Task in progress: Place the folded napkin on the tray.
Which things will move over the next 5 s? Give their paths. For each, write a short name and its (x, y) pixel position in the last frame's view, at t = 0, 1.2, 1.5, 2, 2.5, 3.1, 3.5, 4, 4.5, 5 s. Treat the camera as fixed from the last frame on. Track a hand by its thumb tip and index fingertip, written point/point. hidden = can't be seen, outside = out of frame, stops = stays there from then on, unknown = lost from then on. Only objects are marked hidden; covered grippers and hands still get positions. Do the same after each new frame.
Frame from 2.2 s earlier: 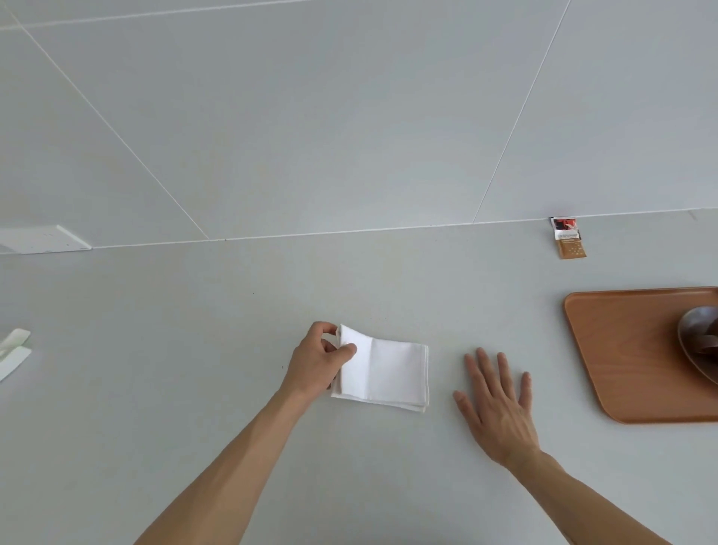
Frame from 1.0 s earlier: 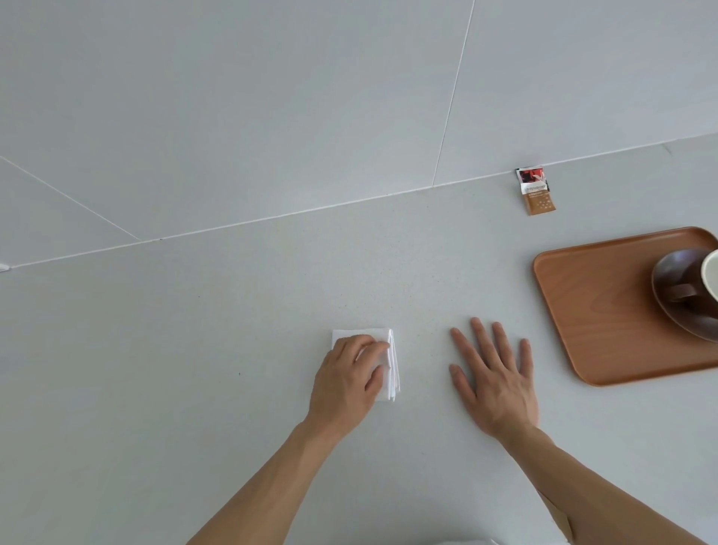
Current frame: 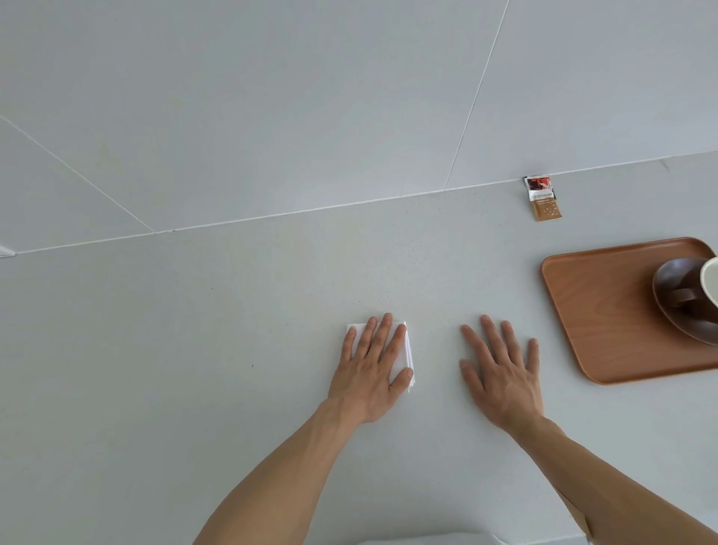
white cloth napkin: (381, 355) (381, 355) (381, 355) (381, 361) (389, 367) (460, 376) (575, 365) (640, 357) (629, 346) (612, 331)
left hand: (407, 366)/(398, 322) (368, 382)/(355, 341) (371, 396)/(354, 352) (368, 376)/(338, 383) (363, 388)/(355, 387) (444, 360)/(438, 344) (560, 376)/(550, 366) (628, 367)/(613, 362) (615, 356)/(609, 346) (595, 342)/(590, 327)
right hand: (468, 359)/(471, 326) (390, 381)/(397, 338) (393, 392)/(401, 349) (386, 357)/(384, 313) (396, 371)/(403, 345) (486, 388)/(479, 360) (629, 375)/(623, 346) (707, 385)/(689, 333) (686, 373)/(666, 317) (659, 347)/(643, 303)

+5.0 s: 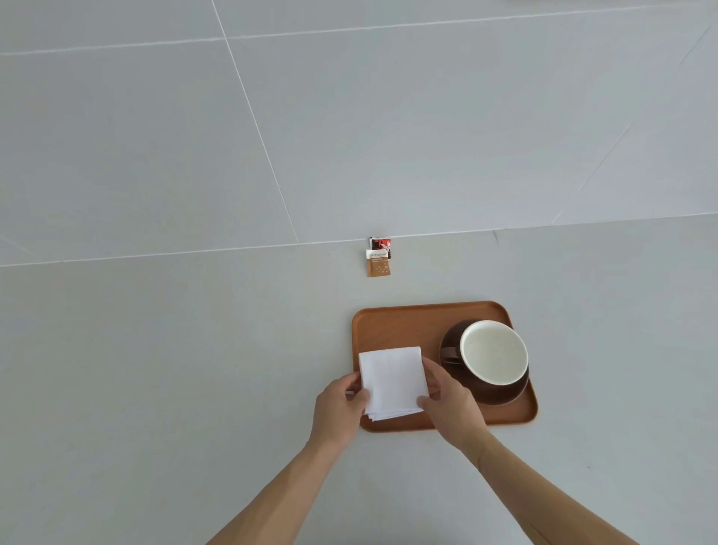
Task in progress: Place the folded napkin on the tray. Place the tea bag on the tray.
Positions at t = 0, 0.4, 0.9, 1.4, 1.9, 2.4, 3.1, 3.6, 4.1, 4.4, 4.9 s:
left hand: (362, 390)/(368, 376) (366, 382)/(365, 370) (372, 403)/(363, 377) (388, 390)/(380, 358) (384, 397)/(375, 363) (370, 430)/(369, 387) (355, 351)/(351, 341) (370, 264)/(360, 251) (381, 261)/(370, 250) (381, 265)/(368, 254) (370, 270)/(361, 262)
right hand: (422, 399)/(422, 358) (420, 399)/(423, 365) (416, 407)/(421, 367) (400, 391)/(400, 359) (399, 397)/(403, 360) (405, 430)/(412, 386) (405, 353)/(403, 341) (417, 247)/(418, 237) (388, 241)/(394, 241) (381, 240)/(390, 243) (389, 244)/(392, 238)

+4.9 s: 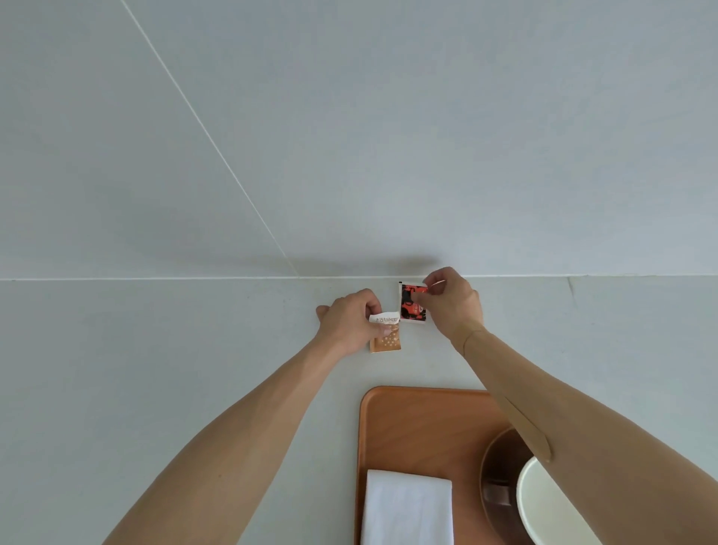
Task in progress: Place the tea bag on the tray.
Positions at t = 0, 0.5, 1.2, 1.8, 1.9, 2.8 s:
brown and white sachet: (385, 333) (384, 382) (387, 430) (392, 425) stops
red and black tea bag packet: (414, 302) (440, 391) (430, 434) (431, 427) stops
left hand: (389, 329)/(378, 317) (384, 370)/(380, 367) (383, 404)/(382, 407) (389, 404)/(383, 391) (389, 407)/(384, 393) (388, 439)/(388, 398)
right hand: (418, 294)/(423, 286) (446, 376)/(446, 371) (438, 409)/(436, 405) (432, 402)/(436, 389) (432, 404)/(433, 389) (423, 433)/(423, 397)

